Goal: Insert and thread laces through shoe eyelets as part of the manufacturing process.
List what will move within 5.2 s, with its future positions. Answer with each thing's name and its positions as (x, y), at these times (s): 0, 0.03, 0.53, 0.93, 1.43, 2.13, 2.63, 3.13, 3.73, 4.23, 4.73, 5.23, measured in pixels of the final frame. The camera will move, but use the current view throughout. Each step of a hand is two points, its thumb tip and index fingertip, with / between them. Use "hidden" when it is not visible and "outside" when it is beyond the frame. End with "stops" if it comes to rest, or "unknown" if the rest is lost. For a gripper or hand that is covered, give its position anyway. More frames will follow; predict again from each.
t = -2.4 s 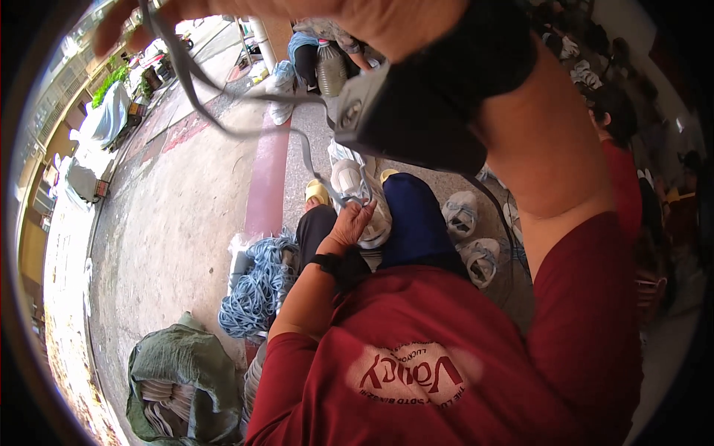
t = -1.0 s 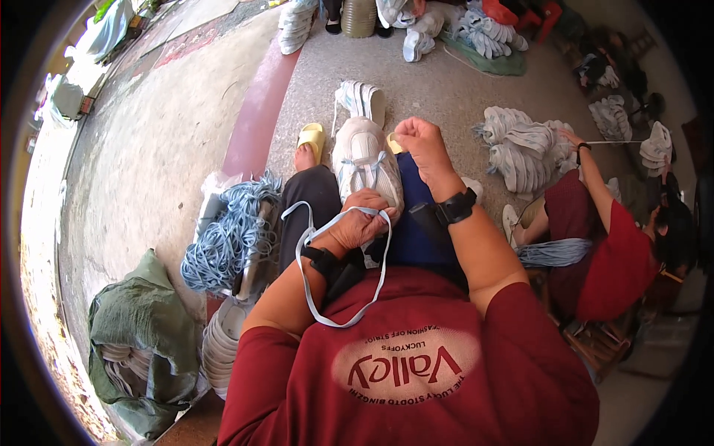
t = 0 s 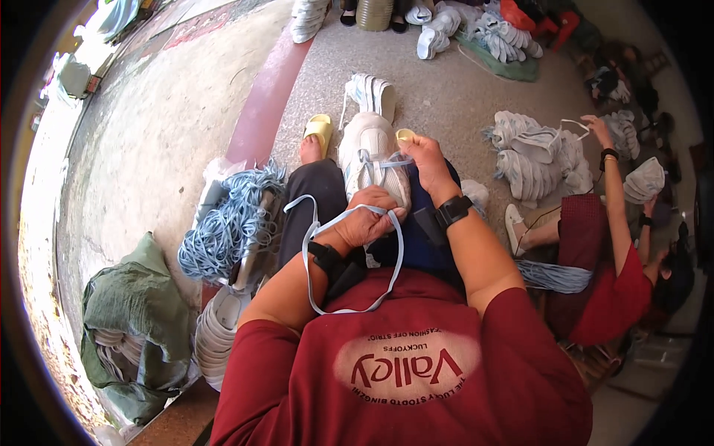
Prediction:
light blue shoelace: (379, 209) (379, 209) (371, 204) (370, 202) (369, 202) (369, 200) (373, 219) (368, 232) (387, 173) (378, 167) stops
left hand: (401, 214)/(396, 214) (401, 213)/(396, 213) (403, 211)/(393, 213) (405, 211)/(395, 213) (405, 210)/(393, 214) (404, 211)/(393, 215) (429, 248)/(404, 265) (424, 267)/(415, 256) (226, 278)/(245, 296) (259, 235)/(252, 232) (358, 178)/(353, 177) (366, 160)/(365, 155)
right hand: (402, 141)/(402, 144) (398, 142)/(400, 143) (369, 156)/(369, 157) (365, 154)/(364, 156) (370, 158)/(370, 149) (368, 158)/(372, 160) (359, 144)/(358, 147) (402, 175)/(400, 175) (505, 202)/(502, 212) (460, 214)/(466, 210) (386, 194)/(393, 169) (385, 194)/(393, 166)

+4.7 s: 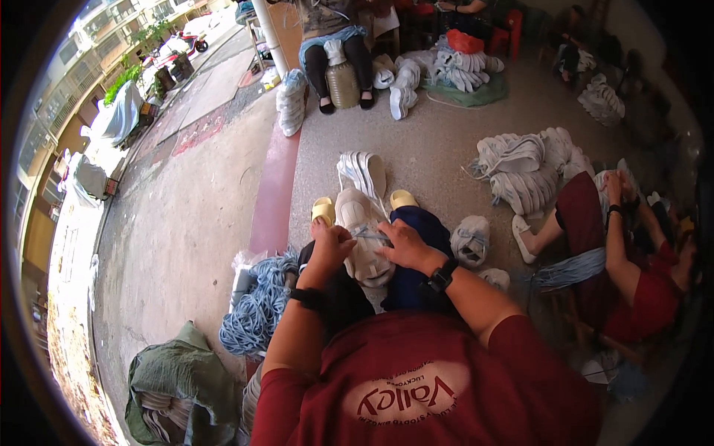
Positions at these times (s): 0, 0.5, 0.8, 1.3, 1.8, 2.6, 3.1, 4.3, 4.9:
light blue shoelace: (366, 234) (367, 234) (366, 232) (357, 231) (365, 226) (366, 219) (363, 229) (357, 230) (363, 221)
left hand: (353, 243)/(349, 243) (355, 227)/(354, 223) (354, 245)/(353, 247) (322, 252)/(319, 255) (252, 351)/(252, 351) (262, 421)/(257, 422) (321, 305)/(320, 308) (348, 243)/(346, 248) (366, 231)/(366, 231)
right hand: (379, 250)/(380, 228) (378, 251)/(378, 226) (377, 249)/(376, 221) (384, 243)/(379, 232) (512, 261)/(512, 265) (552, 345)/(551, 346) (429, 276)/(432, 274) (371, 224)/(377, 224) (374, 230)/(375, 230)

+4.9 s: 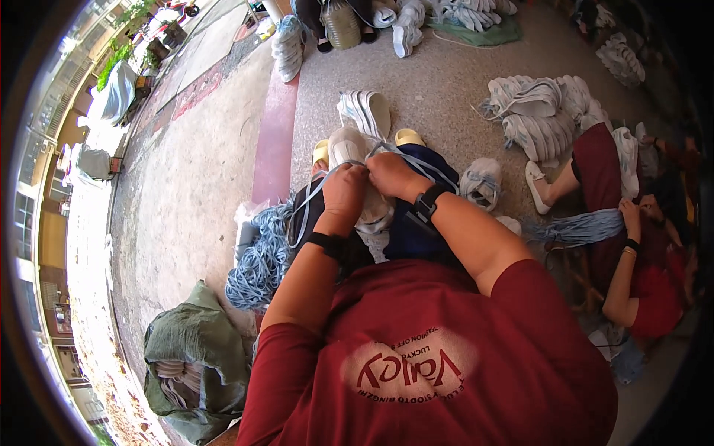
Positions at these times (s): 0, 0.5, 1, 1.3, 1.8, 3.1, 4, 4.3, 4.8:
light blue shoelace: (359, 163) (358, 171) (337, 175) (346, 174) (349, 176) (355, 173) (351, 171) (365, 170) (357, 175)
left hand: (362, 174)/(363, 174) (355, 206)/(352, 208) (328, 188)/(325, 194) (339, 171)/(335, 177) (345, 177)/(340, 177) (348, 184)/(347, 178) (238, 278)/(239, 278) (244, 314)/(241, 314) (331, 194)/(325, 180)
right hand: (372, 173)/(373, 172) (372, 171)/(376, 171) (362, 183)/(354, 180) (366, 178)/(358, 179) (354, 172)/(356, 170) (365, 200)/(365, 202) (529, 186)/(532, 196) (524, 218)/(526, 219) (378, 160)/(380, 162)

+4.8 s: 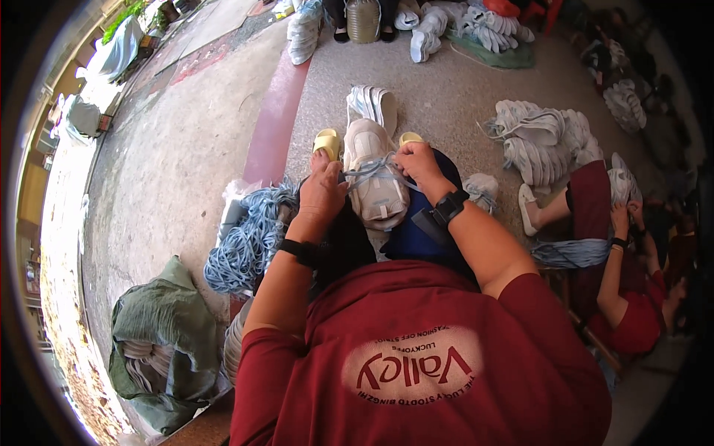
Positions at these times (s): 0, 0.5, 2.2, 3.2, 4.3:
left hand: (342, 183)/(338, 168) (346, 166)/(348, 164) (351, 172)/(347, 170) (316, 188)/(308, 194) (342, 234)/(334, 236)
right hand: (394, 157)/(395, 160) (391, 156)/(397, 166) (392, 175)/(399, 178) (468, 177)/(474, 173) (382, 163)/(381, 163)

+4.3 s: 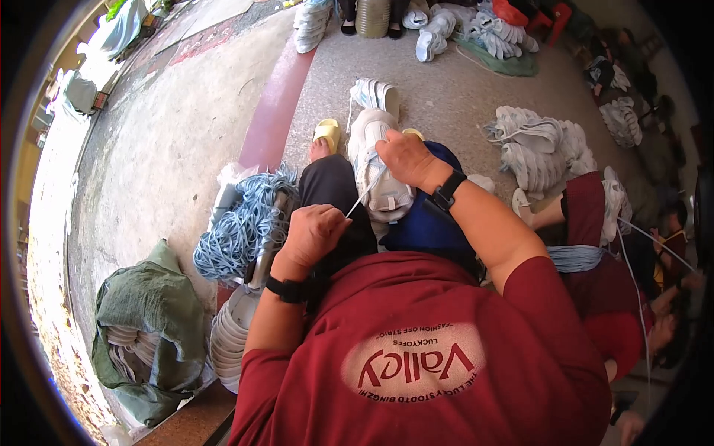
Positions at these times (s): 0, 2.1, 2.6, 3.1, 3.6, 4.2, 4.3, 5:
light blue shoelace: (375, 169) (375, 157) (382, 156) (379, 158) (378, 158) (375, 158) (374, 155) (397, 154)
white sneaker upper: (377, 167) (378, 164) (378, 164) (376, 166) (375, 166) (377, 169) (376, 166) (354, 158)
left hand: (347, 222)/(339, 223) (250, 277)/(249, 287) (357, 184)/(353, 187) (352, 173)/(348, 172) (354, 165)/(353, 165) (355, 159)/(353, 159) (356, 159)/(354, 160) (345, 163)/(341, 165)
right hand: (390, 154)/(388, 154) (498, 268)/(499, 274) (412, 162)/(416, 159) (395, 156)/(403, 157) (397, 172)/(402, 167) (402, 169)/(402, 168) (394, 170)/(394, 169) (359, 175)/(363, 173)

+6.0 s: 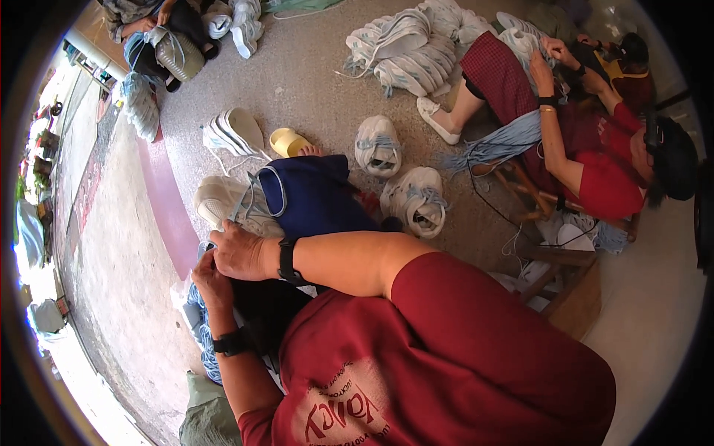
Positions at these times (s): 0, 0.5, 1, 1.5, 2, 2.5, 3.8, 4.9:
light blue shoelace: (243, 203) (236, 218) (241, 212) (237, 227) (236, 229) (231, 233) (241, 229) (241, 231)
white sneaker upper: (236, 214) (240, 221) (249, 209) (259, 209) (250, 217) (244, 224) (250, 223) (240, 233)
left hand: (219, 254)/(220, 251) (224, 257)/(220, 256) (246, 221)/(244, 225) (210, 381)/(209, 381) (207, 298)/(206, 294) (218, 245)/(217, 243) (227, 245)/(225, 253) (234, 317)/(232, 311)
right hand: (226, 264)/(231, 260) (258, 277)/(257, 276) (286, 271)/(290, 274) (470, 128)/(470, 135) (271, 214)/(261, 200) (236, 232)/(241, 222) (263, 223)/(266, 211) (326, 187)/(323, 180)

